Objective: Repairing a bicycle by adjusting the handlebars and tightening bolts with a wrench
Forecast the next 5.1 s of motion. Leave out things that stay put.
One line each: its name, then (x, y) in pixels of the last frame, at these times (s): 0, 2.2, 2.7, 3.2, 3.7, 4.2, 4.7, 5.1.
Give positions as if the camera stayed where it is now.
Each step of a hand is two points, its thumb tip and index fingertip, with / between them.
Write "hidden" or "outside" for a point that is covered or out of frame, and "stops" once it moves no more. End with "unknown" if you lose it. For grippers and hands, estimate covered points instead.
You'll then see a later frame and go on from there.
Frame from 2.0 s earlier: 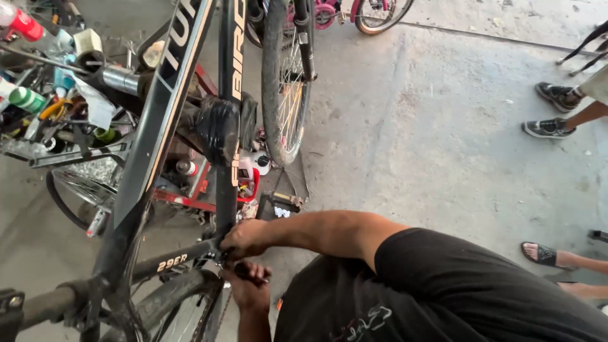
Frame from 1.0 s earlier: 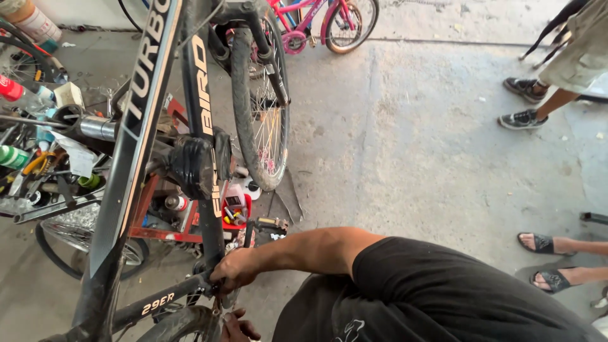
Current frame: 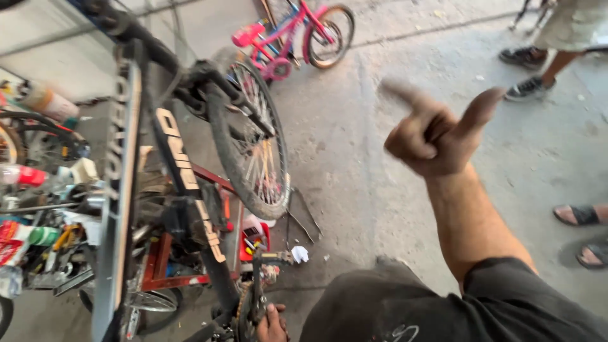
small silver wrench: hidden hidden hidden hidden outside (255, 334) (271, 315) (259, 332)
black Turbo mountain bicycle: (166, 204) (166, 204) (166, 204) (166, 204) (166, 204) (142, 340) (143, 323) (147, 263)
right hand: (501, 100)/(385, 86) (404, 188)/(399, 199) (365, 230)/(363, 226) (295, 309)/(295, 300) (264, 317)/(250, 299) (243, 322)/(237, 311) (249, 321)/(243, 311) (250, 320)/(244, 314)

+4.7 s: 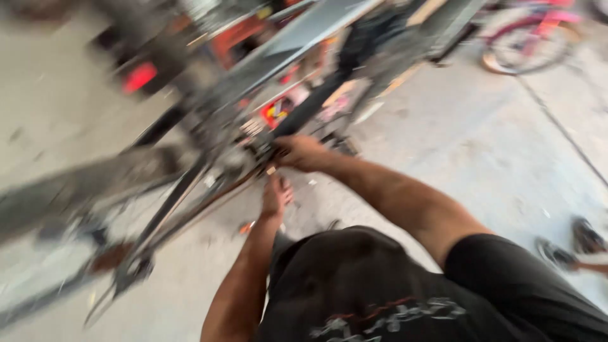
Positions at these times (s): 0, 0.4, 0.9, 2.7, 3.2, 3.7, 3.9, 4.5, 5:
small silver wrench: (273, 173) (264, 175) (259, 173) hidden hidden hidden (253, 172) (271, 170) (279, 170)
black Turbo mountain bicycle: (290, 81) (293, 59) (299, 35) (300, 18) (296, 8) (253, 99) (267, 102) (271, 96) (272, 93)
left hand: (272, 174)/(282, 182) (259, 171)/(277, 191) (262, 184)/(259, 169) unknown
right hand: (275, 162)/(274, 150) (273, 162)/(271, 153) (266, 162)/(266, 149) (267, 156)/(266, 144) (269, 160)/(268, 147) (285, 159)/(282, 141) stops

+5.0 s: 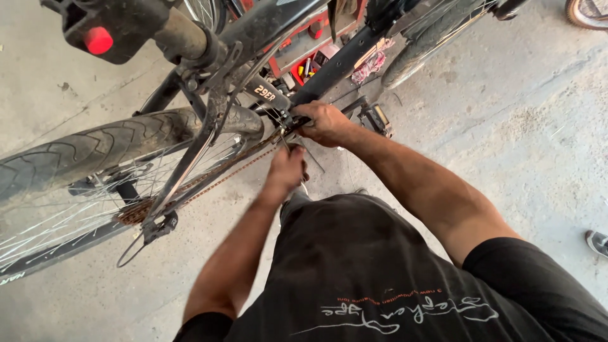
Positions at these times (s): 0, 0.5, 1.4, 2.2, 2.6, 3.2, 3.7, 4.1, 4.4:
small silver wrench: (285, 144) (265, 143) (311, 112) (264, 151) (265, 145) (267, 138) (261, 153) (260, 151) (269, 139)
black Turbo mountain bicycle: (290, 57) (290, 61) (356, 34) outside outside outside (328, 12) (350, 1) (350, 1)
left hand: (299, 145)/(298, 157) (275, 138)/(279, 147) (331, 113)/(334, 120) (277, 134)/(271, 143) (276, 130)/(272, 141) (258, 123)/(268, 116) (262, 134)/(265, 147) (260, 138)/(277, 148) (269, 129)/(286, 136)
right hand: (294, 132)/(290, 116) (294, 131)/(290, 115) (349, 122)/(351, 113) (295, 135)/(293, 127) (295, 134)/(293, 125) (292, 136)/(290, 123) (289, 131)/(292, 108) (300, 123)/(298, 103) (282, 74)/(275, 67)

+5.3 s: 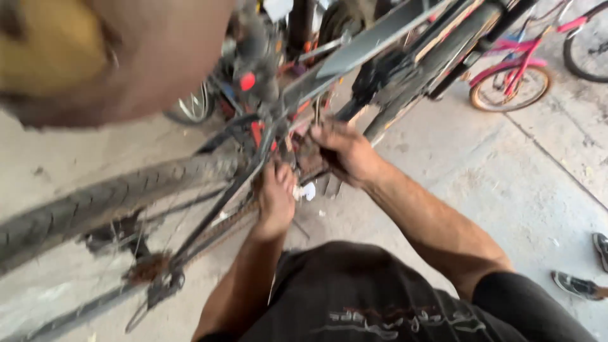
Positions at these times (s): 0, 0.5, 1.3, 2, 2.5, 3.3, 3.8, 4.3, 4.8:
small silver wrench: hidden hidden (293, 223) (435, 50) (456, 32) (408, 64) (380, 83) hidden hidden
black shifter cable: hidden hidden (417, 100) outside outside outside outside outside outside
left hand: (272, 154)/(280, 165) (274, 204)/(283, 205) (298, 221)/(298, 226) (449, 43)/(444, 24) (464, 14)/outside (426, 16)/(408, 16) (387, 78)/(373, 72) (431, 15)/(424, 6) (433, 15)/(416, 11)
right hand: (306, 123)/(303, 135) (311, 148)/(307, 159) (450, 39)/(441, 21) outside outside outside outside outside outside

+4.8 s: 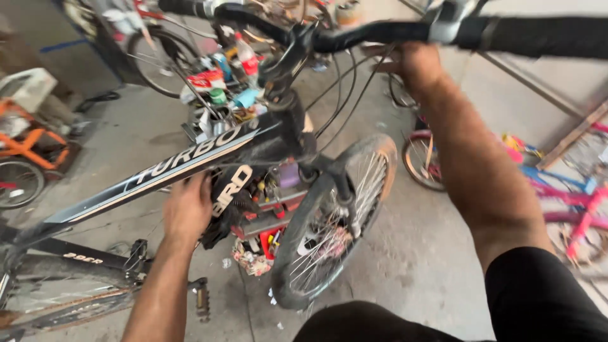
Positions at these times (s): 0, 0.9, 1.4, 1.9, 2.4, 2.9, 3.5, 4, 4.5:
black Turbo mountain bicycle: (195, 171) (259, 155) (295, 140) (331, 126) (347, 123) (346, 126) (338, 123) (331, 123) (317, 132)
black shifter cable: (356, 100) (351, 64) (364, 29) (391, 26) (376, 63) (402, 32) (379, 45) (381, 41) (364, 60)
left hand: (204, 181)/(204, 174) (209, 289)/(243, 252) unknown
right hand: (388, 35)/(374, 31) (370, 21)/(357, 22) (383, 15)/(378, 32) outside outside outside outside outside outside

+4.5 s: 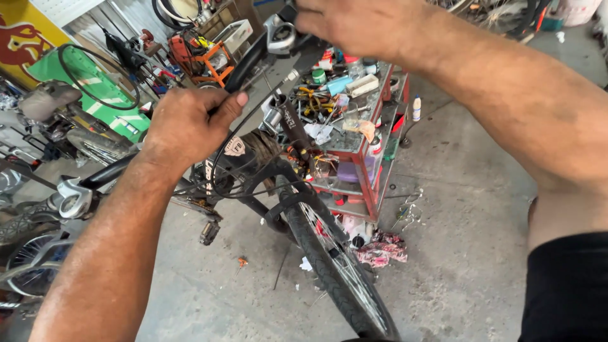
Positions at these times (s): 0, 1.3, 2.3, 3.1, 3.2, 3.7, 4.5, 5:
black Turbo mountain bicycle: (226, 166) (233, 162) (260, 147) (264, 144) (260, 144) (243, 157) (241, 160) (241, 170)
black shifter cable: (237, 128) (242, 137) (255, 122) (249, 120) (250, 118) (248, 117) (255, 112) (268, 105)
left hand: (244, 97)/(218, 123) (265, 74)/(255, 78) (264, 96)/(261, 103) (261, 90)/(256, 89) (260, 90)/(255, 92) (275, 78)/(268, 71) (267, 85)/(261, 84) (273, 81)/(268, 77)
right hand: (329, 27)/(319, 26) (322, 29)/(293, 18) (319, 91)/(298, 13) (318, 59)/(307, 34) (317, 53)/(309, 34) (316, 46)/(309, 39) (309, 35)/(318, 32) (315, 25)/(328, 24)

